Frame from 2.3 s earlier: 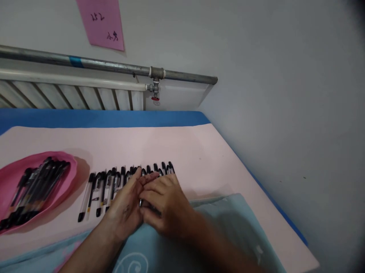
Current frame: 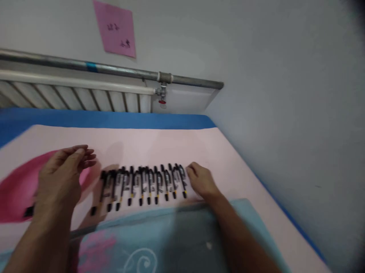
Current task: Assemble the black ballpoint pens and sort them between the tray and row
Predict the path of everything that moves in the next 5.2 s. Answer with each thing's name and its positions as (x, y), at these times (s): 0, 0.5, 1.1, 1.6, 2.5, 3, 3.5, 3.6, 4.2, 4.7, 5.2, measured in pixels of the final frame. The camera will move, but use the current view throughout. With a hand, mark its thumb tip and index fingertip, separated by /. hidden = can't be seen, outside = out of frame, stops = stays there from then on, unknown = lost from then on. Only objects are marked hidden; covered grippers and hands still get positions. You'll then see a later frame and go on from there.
black ballpoint pen: hidden hidden hidden (141, 180) (151, 185) (150, 191) (150, 186) (150, 188) (150, 188) (150, 185) (155, 189)
clear and black pen cap: (175, 178) (182, 173) (182, 173) hidden hidden hidden hidden hidden hidden hidden hidden
left hand: (88, 151)/(89, 147) (68, 167)/(63, 168) (66, 167)/(64, 171) (147, 171)/(146, 178) (151, 170)/(151, 168) (136, 164)/(141, 160) (138, 163)/(138, 162) (137, 163)/(137, 162) (135, 162)/(136, 160) (134, 162)/(135, 160) (118, 158)/(118, 155)
right hand: (192, 167)/(189, 172) (187, 168)/(186, 172) (182, 172)/(182, 176) (178, 173)/(172, 178) (156, 196)/(155, 188) (159, 201)/(151, 204) (156, 201)/(158, 201) (157, 198)/(154, 203) (159, 199)/(159, 201) (157, 199)/(157, 200) (160, 198)/(165, 199)

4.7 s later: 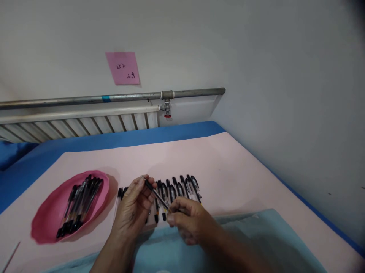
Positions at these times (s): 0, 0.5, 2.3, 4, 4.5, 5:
black ballpoint pen: (161, 200) (167, 205) (203, 188) (203, 192) stops
thin black ink refill: hidden (148, 194) (171, 206) (202, 187) (204, 189) (205, 193)
clear and black pen cap: hidden (184, 211) (214, 191) hidden hidden hidden
left hand: (144, 179)/(145, 177) (130, 176)/(130, 174) (157, 186)/(155, 187) unknown
right hand: (169, 215)/(170, 216) (172, 213)/(177, 215) (205, 193)/(204, 194) (194, 171)/(191, 170) (195, 172)/(193, 174) (196, 175)/(195, 177)

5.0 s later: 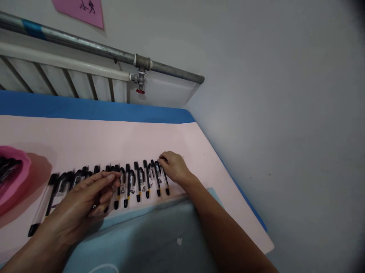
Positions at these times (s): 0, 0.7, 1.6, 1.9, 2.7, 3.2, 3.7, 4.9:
black ballpoint pen: hidden hidden hidden hidden hidden hidden (107, 187) (125, 192)
clear and black pen cap: hidden hidden (174, 180) (176, 166) (167, 173) stops
right hand: (160, 159)/(158, 161) (116, 208)/(113, 197) (173, 180)/(171, 185) (175, 171)/(171, 162) (173, 166)/(170, 164) (168, 167)/(167, 165) (155, 173)/(148, 172) (123, 212)/(124, 215)

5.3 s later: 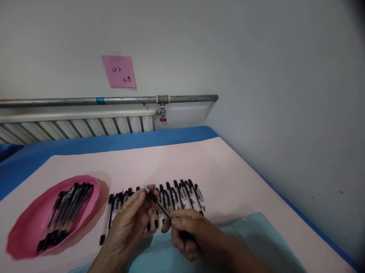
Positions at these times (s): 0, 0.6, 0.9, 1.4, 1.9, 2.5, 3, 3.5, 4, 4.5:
black ballpoint pen: (163, 210) (162, 214) (161, 210) (161, 211) (160, 208) (164, 214) (206, 187) (203, 196) stops
thin black ink refill: hidden hidden hidden hidden hidden (136, 197) (135, 206) (139, 210) (170, 219) (210, 187)
clear and black pen cap: (181, 225) (189, 233) (188, 233) (186, 233) (187, 226) (188, 219) (221, 192) (215, 201) (189, 227) (218, 193)
left hand: (144, 192)/(151, 185) (143, 190)/(146, 187) (142, 190)/(145, 185) (143, 190)/(145, 185) (142, 190)/(144, 185) (118, 183)/(117, 181) (125, 187)/(126, 184) (132, 189)/(134, 188) (164, 200)/(162, 199) unknown
right hand: (174, 220)/(165, 229) (172, 217)/(167, 230) (173, 224)/(172, 225) (172, 220)/(168, 228) (171, 223)/(174, 225) (175, 224)/(178, 226) (213, 188)/(214, 195) (211, 199)/(212, 205) (178, 234)/(177, 236) (212, 192)/(212, 198)

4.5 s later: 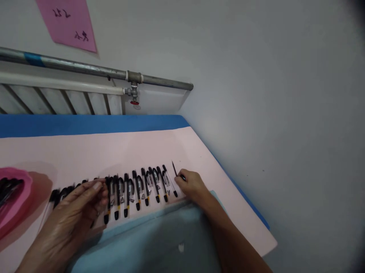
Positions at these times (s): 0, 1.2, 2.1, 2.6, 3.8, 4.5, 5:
thin black ink refill: (176, 172) (171, 178) (171, 178) (171, 178) hidden hidden hidden
clear and black pen cap: (182, 177) (152, 206) (181, 185) (182, 185) (170, 172) stops
right hand: (178, 177)/(177, 182) (136, 214)/(134, 202) (180, 187)/(175, 185) (181, 187)/(175, 185) (183, 178)/(177, 176) (179, 179)/(178, 179) (174, 181)/(174, 180)

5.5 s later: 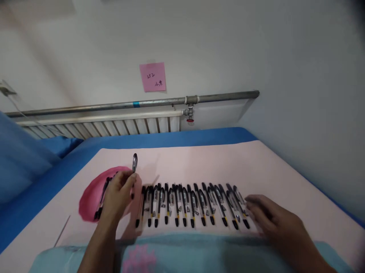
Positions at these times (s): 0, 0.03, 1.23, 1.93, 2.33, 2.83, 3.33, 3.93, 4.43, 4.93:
black ballpoint pen: (133, 175) (141, 176) (190, 207) (191, 217) (192, 222) (195, 226) (191, 225) (197, 226) (255, 201) (248, 202)
clear and black pen cap: hidden hidden (216, 227) (216, 228) (222, 251) (215, 229) (214, 234) (217, 231) (273, 208) (265, 208)
left hand: (137, 174)/(136, 174) (142, 176)/(142, 176) (175, 189)/(181, 184) (172, 188)/(174, 188) (173, 188)/(176, 189) (176, 190)/(179, 191) (171, 186)/(171, 187) (178, 191)/(179, 191) (158, 187)/(159, 183) unknown
right hand: (247, 204)/(246, 203) (245, 204)/(243, 203) (204, 233)/(196, 236) (202, 237)/(198, 235) (207, 238)/(198, 238) (205, 235)/(203, 240) (198, 247)/(204, 238) (200, 242)/(205, 236) (258, 205)/(258, 207) (253, 202)/(253, 206)

